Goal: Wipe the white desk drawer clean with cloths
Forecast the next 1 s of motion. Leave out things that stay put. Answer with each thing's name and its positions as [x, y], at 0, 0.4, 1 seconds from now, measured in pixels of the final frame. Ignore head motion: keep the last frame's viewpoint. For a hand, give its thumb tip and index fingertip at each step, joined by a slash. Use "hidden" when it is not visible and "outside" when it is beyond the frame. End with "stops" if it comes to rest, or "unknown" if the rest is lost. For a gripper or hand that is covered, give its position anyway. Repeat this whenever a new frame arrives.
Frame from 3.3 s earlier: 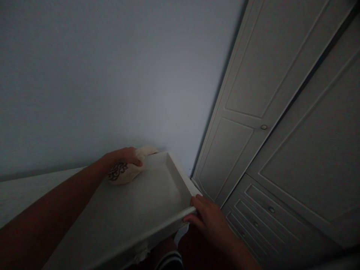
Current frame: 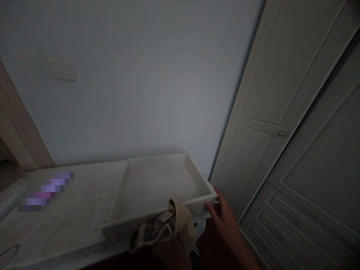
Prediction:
beige patterned cloth: hidden [198, 225] [201, 209]

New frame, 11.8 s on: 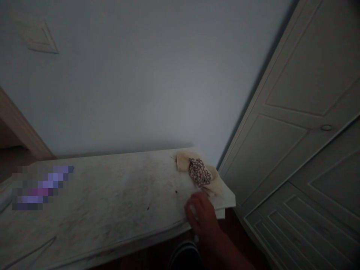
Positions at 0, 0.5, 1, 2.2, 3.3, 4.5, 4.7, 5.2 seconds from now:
white wooden drawer: [169, 231] [169, 231] [169, 231] [169, 231] [166, 242] outside outside outside
beige patterned cloth: [198, 172] [198, 172] [198, 172] [201, 170] [201, 175] outside outside outside
right hand: [187, 210]/[186, 205] [171, 254]/[173, 257] [183, 225]/[188, 226] [184, 167]/[188, 156] [193, 171]/[190, 163] outside outside outside

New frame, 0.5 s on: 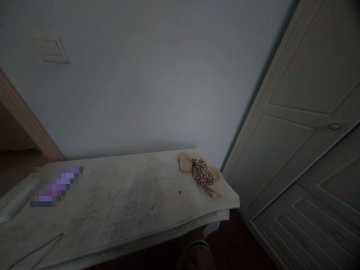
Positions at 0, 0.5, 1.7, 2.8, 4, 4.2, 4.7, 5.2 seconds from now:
white wooden drawer: [174, 232] [174, 232] [174, 232] [171, 241] outside outside outside outside
beige patterned cloth: [202, 173] [202, 173] [204, 171] [203, 173] outside outside outside [210, 244]
right hand: [176, 254]/[178, 257] [187, 224]/[192, 225] [187, 168]/[191, 157] [196, 172]/[193, 164] outside outside outside [199, 226]/[199, 217]

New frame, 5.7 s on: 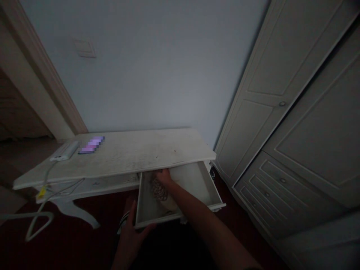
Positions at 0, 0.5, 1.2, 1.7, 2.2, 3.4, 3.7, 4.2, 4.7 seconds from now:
beige patterned cloth: [162, 193] [150, 203] [166, 201] [189, 175] [167, 187] [193, 178] [203, 175] [208, 180] [214, 186]
left hand: [152, 219]/[135, 199] [153, 219]/[142, 205] [148, 216]/[132, 196] [150, 219]/[149, 201] [172, 219]/[173, 216] [171, 219]/[171, 218] [195, 201]/[184, 179] [204, 183]/[206, 174] [225, 191]/[223, 186]
right hand: [154, 173]/[154, 164] [146, 197]/[140, 185] [169, 206]/[162, 208] [187, 172]/[183, 168] [155, 195]/[147, 186] unknown

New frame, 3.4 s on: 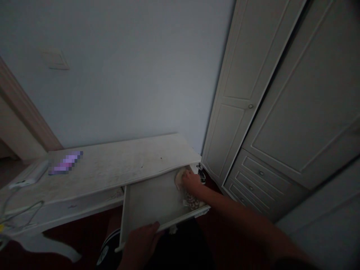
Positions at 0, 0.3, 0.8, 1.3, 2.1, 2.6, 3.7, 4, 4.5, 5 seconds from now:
beige patterned cloth: [179, 183] [187, 179] [193, 183] [200, 188] [207, 195] [205, 186] [204, 195] [197, 182] [197, 189] [200, 182]
left hand: [159, 231]/[159, 230] [181, 207]/[170, 186] [190, 186]/[191, 177] [210, 192]/[209, 187] [212, 196]/[209, 195] [203, 189]/[199, 180] [215, 203]/[213, 202] [207, 184]/[203, 181] [210, 194]/[207, 189] [203, 181]/[201, 179]

